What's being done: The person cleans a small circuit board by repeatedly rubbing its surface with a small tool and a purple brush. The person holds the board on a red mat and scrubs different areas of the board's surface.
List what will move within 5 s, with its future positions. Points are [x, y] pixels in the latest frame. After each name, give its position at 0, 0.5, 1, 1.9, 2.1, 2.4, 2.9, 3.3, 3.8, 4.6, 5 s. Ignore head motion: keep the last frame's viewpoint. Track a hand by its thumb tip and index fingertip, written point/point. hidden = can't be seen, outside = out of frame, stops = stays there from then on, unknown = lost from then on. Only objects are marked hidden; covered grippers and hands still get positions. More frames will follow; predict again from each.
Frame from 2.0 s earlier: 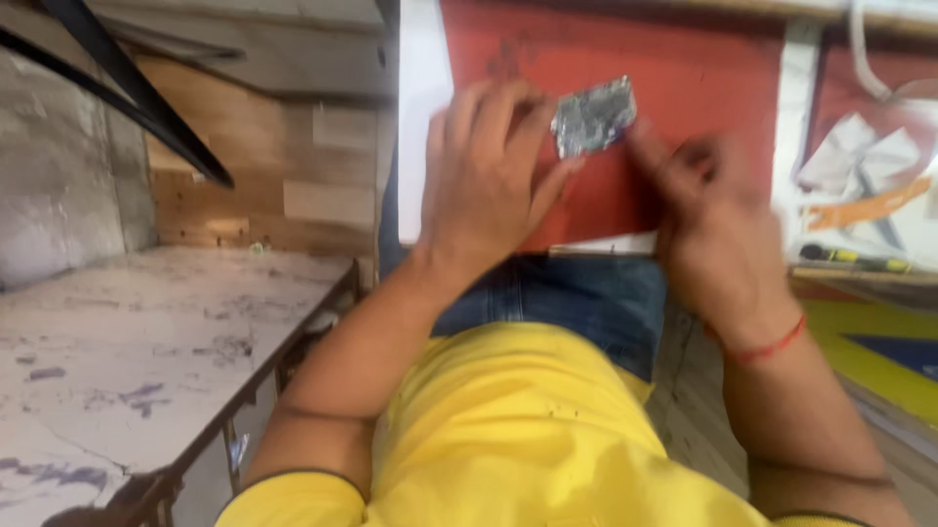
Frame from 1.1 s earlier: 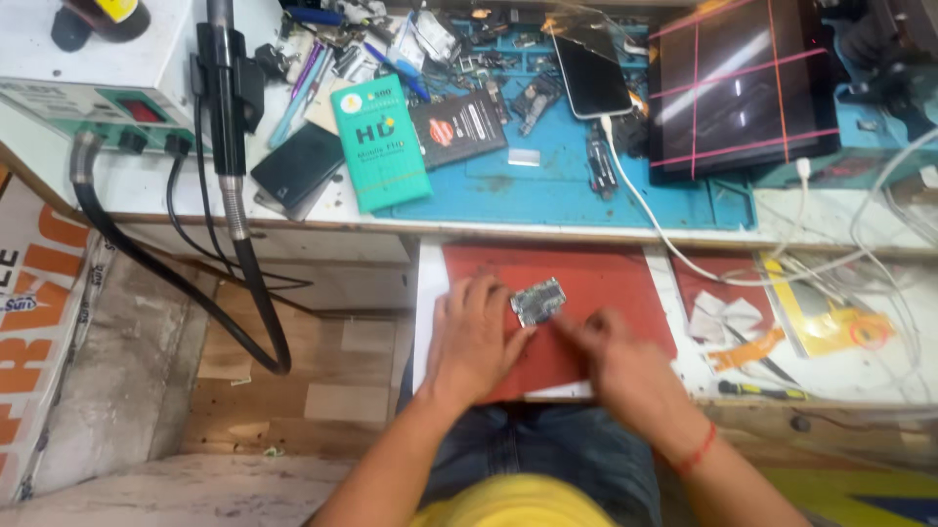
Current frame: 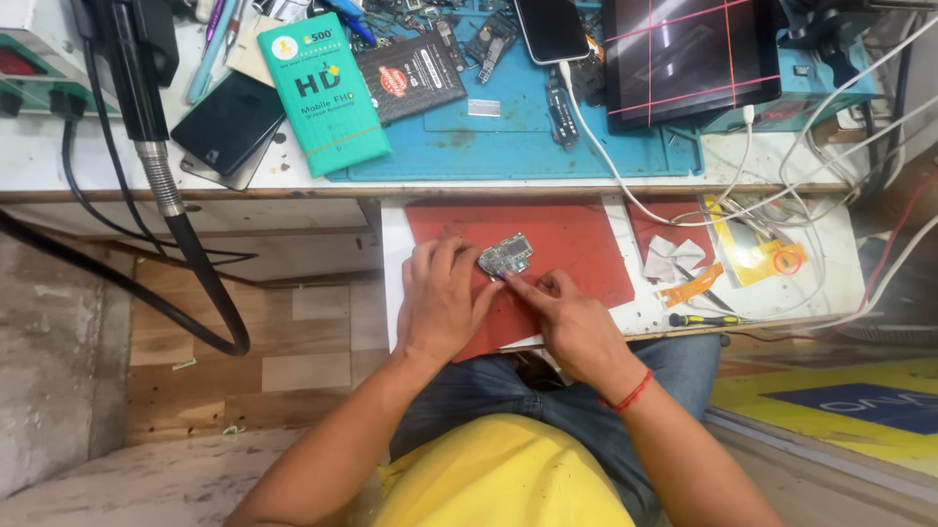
small purple brush: [501, 269] [513, 267] [522, 255] [511, 256] [494, 271] [515, 259] [513, 251] [496, 265] [507, 266] [510, 263] [517, 268]
right hand: [551, 304]/[516, 261] [567, 290]/[524, 257] [568, 292]/[524, 263] [553, 293]/[518, 259] [544, 301]/[510, 264] [553, 305]/[517, 261] [558, 307]/[520, 268] [545, 295]/[508, 261] [548, 306]/[514, 269] stops

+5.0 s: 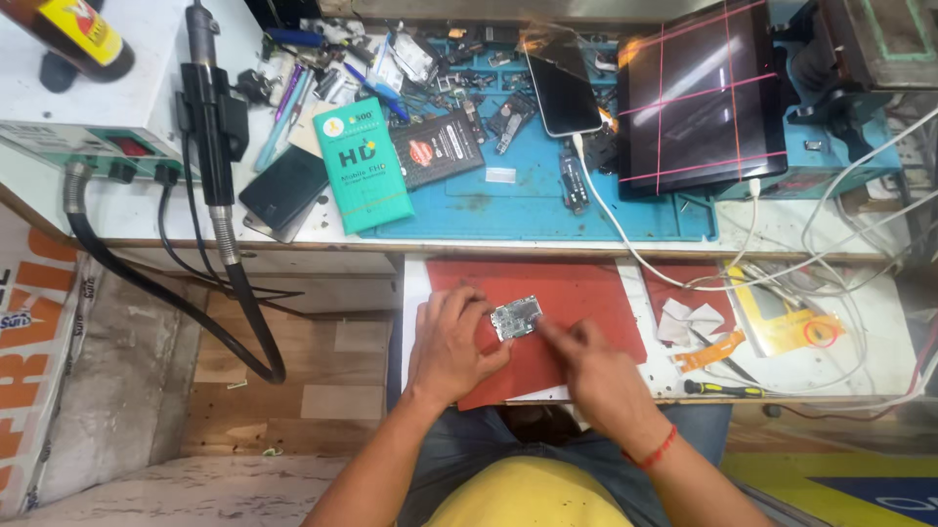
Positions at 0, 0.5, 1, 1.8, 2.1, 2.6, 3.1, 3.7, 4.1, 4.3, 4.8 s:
small purple brush: [535, 318] [536, 299] [533, 298] [506, 307] [503, 324] [522, 319] [509, 326] [514, 316] [510, 323] [529, 294] [519, 317]
right hand: [568, 359]/[537, 313] [577, 353]/[542, 312] [573, 360]/[540, 318] [560, 371]/[526, 323] [555, 370]/[519, 324] [574, 356]/[539, 307] [558, 361]/[523, 319] [559, 350]/[527, 309] [556, 356]/[524, 315] stops

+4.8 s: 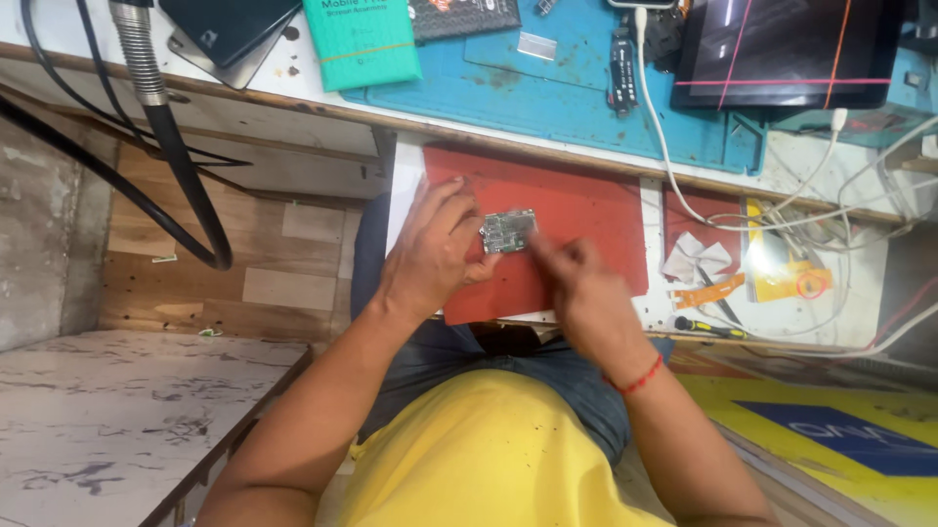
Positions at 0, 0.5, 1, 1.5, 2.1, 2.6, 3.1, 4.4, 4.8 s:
small purple brush: [525, 231] [505, 250] [505, 255] [513, 252] [530, 234] [502, 247] [501, 245] [527, 244] [514, 256]
right hand: [562, 278]/[533, 232] [565, 288]/[530, 243] [550, 298]/[521, 253] [557, 291]/[526, 247] [574, 283]/[544, 232] [559, 291]/[521, 243] [559, 289]/[522, 236] [563, 293]/[532, 249] [567, 288]/[532, 243]

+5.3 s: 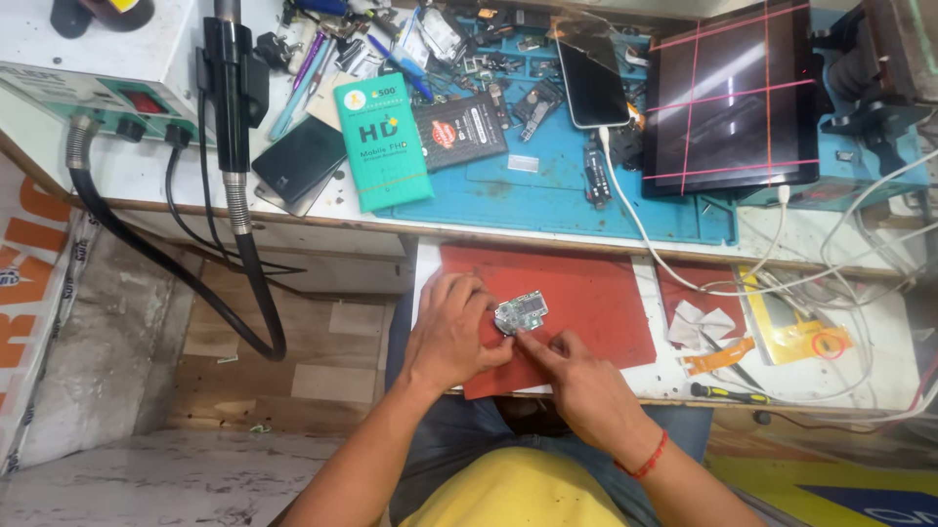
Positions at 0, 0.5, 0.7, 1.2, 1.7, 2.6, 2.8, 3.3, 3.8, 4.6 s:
small circuit board: [520, 313] [517, 310] [516, 310] [518, 308] [515, 308] [517, 309] [512, 313] [515, 311] [515, 304] [546, 322]
small purple brush: [510, 326] [511, 324] [513, 322] [512, 320] [516, 318] [510, 320] [522, 313] [503, 320] [495, 299] [548, 322]
left hand: [506, 339]/[489, 304] [501, 338]/[486, 304] [502, 336]/[486, 301] [502, 338]/[487, 301] [501, 337]/[486, 301] [507, 332]/[487, 295] [504, 337]/[484, 302] [501, 340]/[486, 296] [499, 338]/[484, 296] [532, 353]/[514, 303]
right hand: [571, 365]/[532, 315] [564, 363]/[527, 318] [567, 360]/[529, 315] [559, 356]/[526, 313] [556, 353]/[524, 314] [566, 364]/[530, 315] [562, 357]/[527, 307] [554, 363]/[517, 315] [551, 367]/[513, 317] [590, 362]/[564, 323]

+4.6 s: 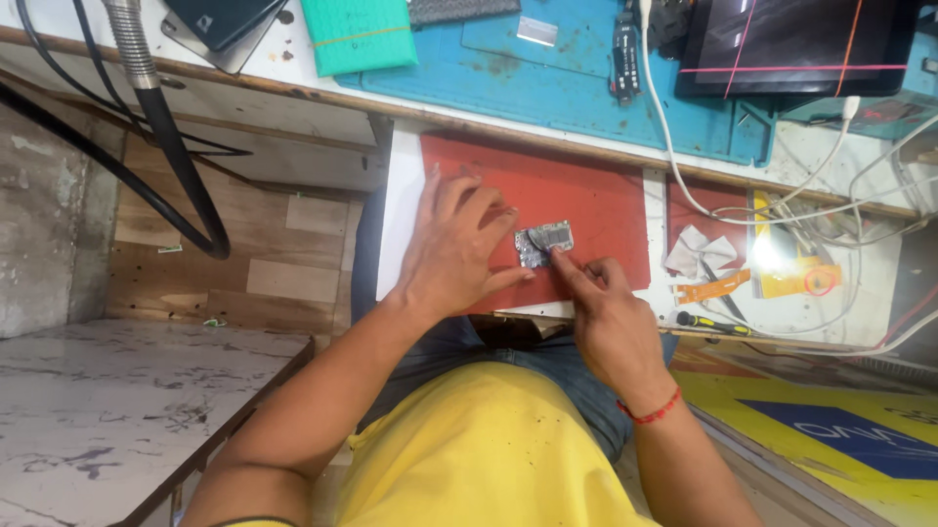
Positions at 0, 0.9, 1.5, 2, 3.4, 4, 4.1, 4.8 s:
small circuit board: [544, 243] [541, 235] [508, 221] [508, 214] [513, 214] [507, 215] [518, 202] [515, 209]
small purple brush: [544, 243] [539, 245] [521, 223] [527, 204] [510, 230] [529, 192] [505, 215] [511, 220]
left hand: [524, 277]/[510, 219] [527, 265]/[512, 217] [492, 251]/[477, 203] [495, 253]/[476, 208] [496, 246]/[478, 201] [495, 244]/[479, 201] [499, 235]/[483, 191] [498, 240]/[484, 198]
right hand: [584, 290]/[562, 245] [588, 291]/[560, 245] [556, 271]/[527, 226] [560, 274]/[528, 222] [556, 272]/[522, 224] [565, 259]/[534, 206] [562, 262]/[526, 213] [563, 268]/[534, 214]

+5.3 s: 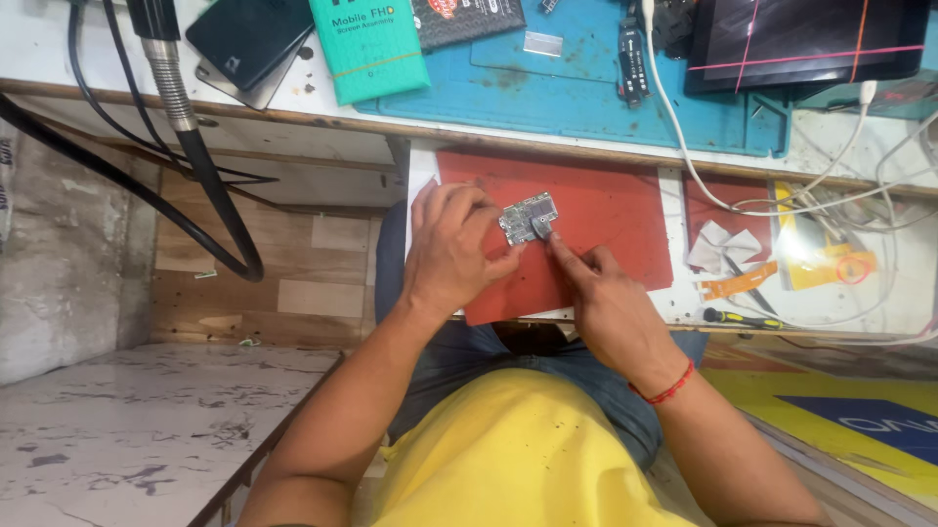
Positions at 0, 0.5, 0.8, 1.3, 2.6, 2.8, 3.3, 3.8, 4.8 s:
small purple brush: [544, 230] [515, 241] [530, 229] [543, 226] [537, 236] [548, 213] [548, 200] [535, 206] [538, 225]

